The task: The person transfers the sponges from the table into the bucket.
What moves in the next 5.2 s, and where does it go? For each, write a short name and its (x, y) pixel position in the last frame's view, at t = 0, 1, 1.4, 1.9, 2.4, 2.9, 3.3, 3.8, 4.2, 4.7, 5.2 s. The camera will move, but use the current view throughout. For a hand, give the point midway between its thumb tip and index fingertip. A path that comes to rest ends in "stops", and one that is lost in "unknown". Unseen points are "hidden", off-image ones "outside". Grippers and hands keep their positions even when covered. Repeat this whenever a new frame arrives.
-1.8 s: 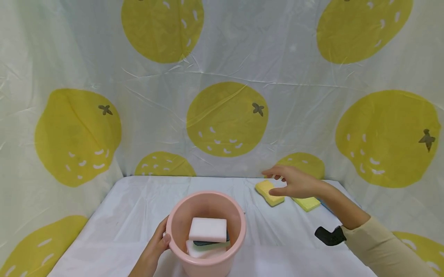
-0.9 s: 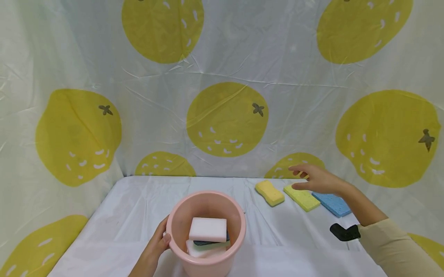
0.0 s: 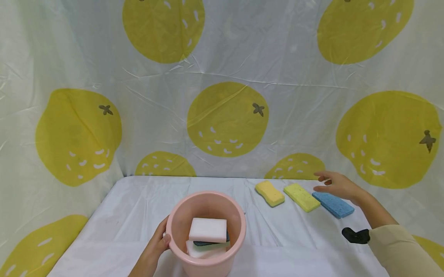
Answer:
blue rectangular sponge: (333, 204) (332, 201) (330, 201) (331, 199) (327, 195) (322, 189) (310, 183) (295, 178) (282, 175) (265, 177) (248, 181)
right hand: (320, 184) (339, 202) (339, 204) (340, 202) (337, 197) (331, 191) (317, 185) (301, 180) (288, 177) (270, 179) (253, 184)

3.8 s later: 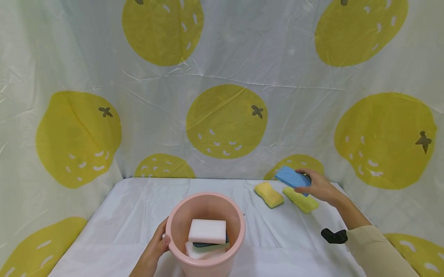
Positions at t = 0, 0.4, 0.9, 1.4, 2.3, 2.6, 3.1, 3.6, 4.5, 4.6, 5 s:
blue rectangular sponge: (293, 179) (280, 176) (263, 178) (247, 183) (215, 201) (207, 210) (203, 222) (209, 249) stops
right hand: (299, 181) (286, 178) (269, 180) (252, 185) (220, 204) (211, 213) (208, 225) (207, 229) (229, 213) (233, 211) (247, 202)

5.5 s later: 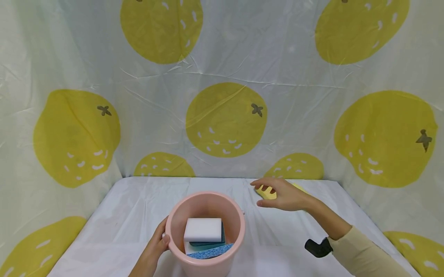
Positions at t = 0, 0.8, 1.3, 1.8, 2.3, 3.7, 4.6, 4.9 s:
pale yellow rectangular sponge: (298, 187) (298, 187) (298, 187) (298, 187) (299, 197) (297, 190) (287, 182) (275, 181)
right hand: (258, 195) (280, 185) (291, 185) (300, 190) (308, 198) (307, 193) (296, 183) (284, 182)

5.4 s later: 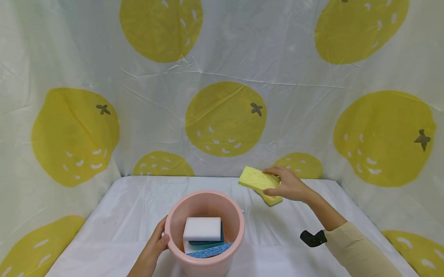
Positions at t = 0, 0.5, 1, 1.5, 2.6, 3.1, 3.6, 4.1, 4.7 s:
pale yellow rectangular sponge: (259, 181) (245, 183) (229, 190) (212, 201) (205, 226) stops
right hand: (268, 183) (253, 185) (237, 193) (221, 203) (217, 203) (230, 197) (248, 185) (263, 182) (272, 185)

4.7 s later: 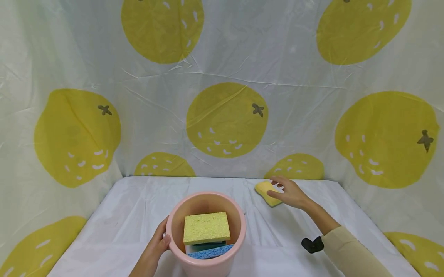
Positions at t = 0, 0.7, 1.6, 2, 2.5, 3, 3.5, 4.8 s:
curved yellow sponge with green scouring pad: (268, 193) (268, 193) (267, 192) (268, 189) (266, 181) (255, 175) (240, 176) (207, 200)
right hand: (273, 186) (277, 190) (276, 197) (276, 195) (274, 188) (266, 184) (252, 183) (221, 202)

